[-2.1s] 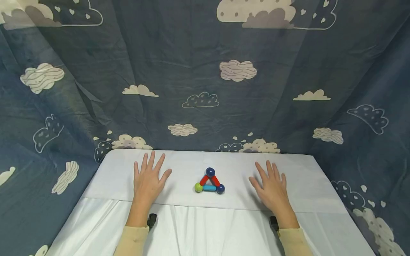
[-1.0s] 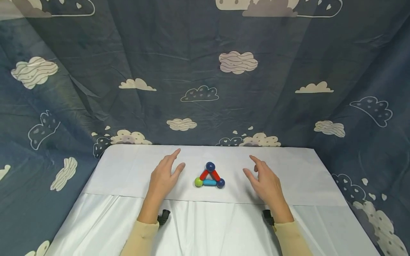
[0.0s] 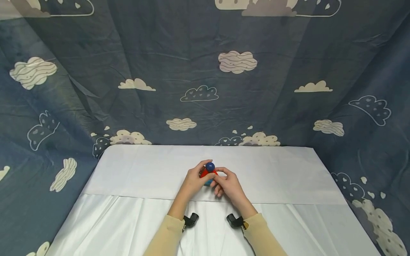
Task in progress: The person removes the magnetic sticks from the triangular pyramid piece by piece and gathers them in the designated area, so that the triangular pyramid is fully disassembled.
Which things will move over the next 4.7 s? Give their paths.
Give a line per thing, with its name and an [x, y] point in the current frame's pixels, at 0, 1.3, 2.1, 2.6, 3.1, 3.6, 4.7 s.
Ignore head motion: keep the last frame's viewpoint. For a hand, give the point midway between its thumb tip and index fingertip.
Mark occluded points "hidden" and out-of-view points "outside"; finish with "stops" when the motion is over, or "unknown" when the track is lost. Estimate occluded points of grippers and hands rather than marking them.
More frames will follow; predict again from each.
dark blue magnetic ball: [210, 167] [197, 162] [188, 166] [192, 169] [195, 170] [195, 171] [195, 178]
dark blue magnetic ball: hidden [208, 165] [208, 165] [212, 167] [215, 169] [214, 168] [219, 167]
dark blue magnetic ball: [220, 183] [220, 183] [222, 181] [225, 183] [228, 186] hidden hidden
lime green magnetic ball: [199, 182] [199, 182] [201, 184] [203, 185] [206, 187] [207, 187] [215, 187]
red magnetic stick: [204, 174] [199, 175] [194, 175] [197, 176] [200, 177] [201, 178] [205, 183]
red magnetic stick: [215, 173] [220, 172] [233, 184] [235, 187] [236, 190] hidden [253, 187]
red magnetic stick: hidden [213, 173] [215, 173] [218, 174] [221, 178] hidden hidden
lime yellow magnetic stick: hidden [204, 164] [199, 166] [202, 168] [205, 170] [205, 170] [210, 169]
light blue magnetic stick: hidden [204, 172] [204, 174] [208, 175] [211, 178] [210, 180] [217, 179]
light blue magnetic stick: [209, 183] [209, 183] [211, 183] [214, 184] [217, 187] [218, 187] [226, 185]
left hand: [219, 166] [206, 160] [196, 163] [198, 166] [202, 167] [205, 171] [208, 179]
right hand: [219, 172] [225, 171] [241, 185] [243, 186] [224, 165] [212, 168] [216, 169]

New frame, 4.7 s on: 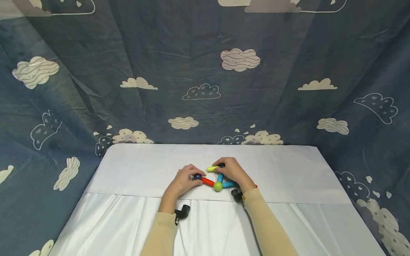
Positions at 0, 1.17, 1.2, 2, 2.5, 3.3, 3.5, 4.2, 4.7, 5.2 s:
dark blue magnetic ball: [197, 177] [202, 186] [202, 186] [203, 186] [200, 184] [180, 164] [167, 160] [162, 162] stops
lime green magnetic ball: [218, 186] [225, 188] stops
red magnetic stick: [208, 182] [213, 188] stops
light blue magnetic stick: [228, 184] [237, 183] stops
left hand: [210, 178] [213, 186] [213, 186] [213, 187] [210, 184] [188, 163] [175, 159] [167, 160] [193, 169] [218, 184]
right hand: [219, 168] [225, 184] [225, 184] [223, 187] [223, 186] stops

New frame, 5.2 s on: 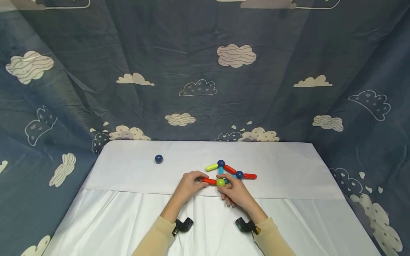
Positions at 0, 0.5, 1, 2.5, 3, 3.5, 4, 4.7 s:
dark blue magnetic ball: [221, 164] [226, 162] [229, 163] [229, 164] [223, 178] [222, 181] [221, 182] [222, 184]
dark blue magnetic ball: [240, 175] [244, 175] [246, 177] [246, 177] [243, 188] hidden hidden hidden
lime green magnetic ball: [220, 183] [224, 181] [226, 181] [225, 182] [225, 201] [227, 205] [227, 206] [228, 209]
red magnetic stick: [210, 182] [210, 184] [200, 171] [195, 162] stops
red magnetic stick: [250, 176] [254, 178] [257, 180] [257, 181] [254, 189] [256, 188] stops
red magnetic stick: [230, 169] [234, 168] [237, 170] [237, 171] [233, 183] [231, 185] hidden hidden
lime yellow magnetic stick: [211, 167] [216, 165] [219, 166] [219, 166] [213, 183] [214, 186] stops
light blue magnetic stick: [221, 171] [225, 170] [228, 171] [228, 172] [224, 188] [224, 192] [224, 193] [225, 196]
light blue magnetic stick: [233, 177] [231, 179] [233, 180] [233, 181] [232, 196] [236, 197] [235, 199] [236, 202]
left hand: [215, 180] [215, 182] [204, 169] [208, 167] [218, 181] [218, 187] [217, 188] [214, 184]
right hand: [222, 181] [226, 179] [228, 179] [228, 180] [227, 199] [232, 176] [226, 181] [226, 183]

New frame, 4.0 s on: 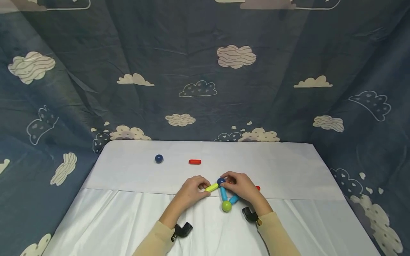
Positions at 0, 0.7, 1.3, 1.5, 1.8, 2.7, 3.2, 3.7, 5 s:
dark blue magnetic ball: [221, 182] [221, 184] [221, 184] [221, 184] [221, 184] [221, 184] [212, 189] [212, 189] [208, 189]
lime green magnetic ball: [227, 206] [227, 209] [227, 209] [227, 209] [227, 209] [227, 209] [221, 213] [223, 213] [230, 198]
red magnetic stick: [258, 188] [258, 188] [258, 188] [258, 188] [258, 188] [258, 188] [249, 187] hidden [262, 189]
red magnetic stick: hidden hidden hidden hidden hidden hidden hidden [223, 188] [240, 180]
lime yellow magnetic stick: [212, 188] [210, 185] [204, 178] [196, 171] [195, 169] stops
light blue magnetic stick: [224, 193] [224, 197] [224, 196] [224, 196] [224, 196] [224, 196] [217, 201] [217, 201] [219, 193]
left hand: [216, 188] [214, 184] [208, 177] [200, 170] [197, 167] [199, 167] [219, 185] [219, 188] [218, 189]
right hand: [226, 181] [226, 183] [227, 182] [227, 182] [227, 182] [227, 182] [222, 185] [225, 188] [235, 176]

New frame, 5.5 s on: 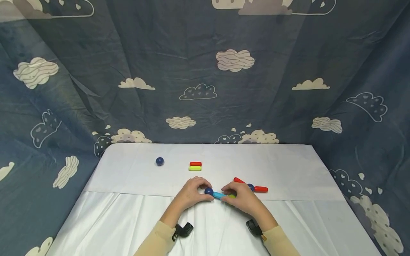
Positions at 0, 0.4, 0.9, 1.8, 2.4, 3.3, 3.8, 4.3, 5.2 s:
dark blue magnetic ball: [209, 192] [209, 192] [207, 186] [146, 157] [150, 161] stops
dark blue magnetic ball: [250, 188] [250, 188] [250, 188] [250, 188] [250, 188] [250, 188] [249, 188] [247, 185] [243, 180]
lime green magnetic ball: [231, 197] [232, 197] [233, 197] [232, 197] [232, 197] [232, 197] [230, 196] [226, 198] [224, 189]
red magnetic stick: [261, 189] [261, 189] [261, 189] [261, 189] [261, 189] [261, 189] [260, 192] [261, 192] [253, 181]
red magnetic stick: [240, 181] [240, 181] [240, 181] [240, 181] [240, 181] [240, 181] [240, 182] [237, 179] [233, 174]
left hand: [219, 192] [219, 192] [216, 184] [154, 156] [156, 160] [156, 156] [217, 189] stops

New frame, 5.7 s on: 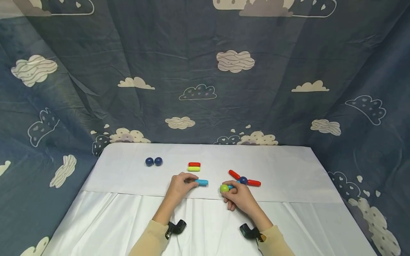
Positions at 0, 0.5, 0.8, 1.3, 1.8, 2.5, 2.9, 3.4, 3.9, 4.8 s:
lime green magnetic ball: [224, 189] [224, 189] [224, 189] [223, 189] [224, 190] [224, 194] [224, 196] [214, 186] [163, 158] [141, 161]
light blue magnetic stick: [202, 183] [194, 175] stops
left hand: [205, 181] [197, 173] [197, 172] [208, 177] [227, 188] [232, 193] [232, 194] [219, 184] [170, 158] [146, 161]
right hand: [227, 188] [227, 188] [227, 188] [228, 188] [237, 185] [234, 188] stops

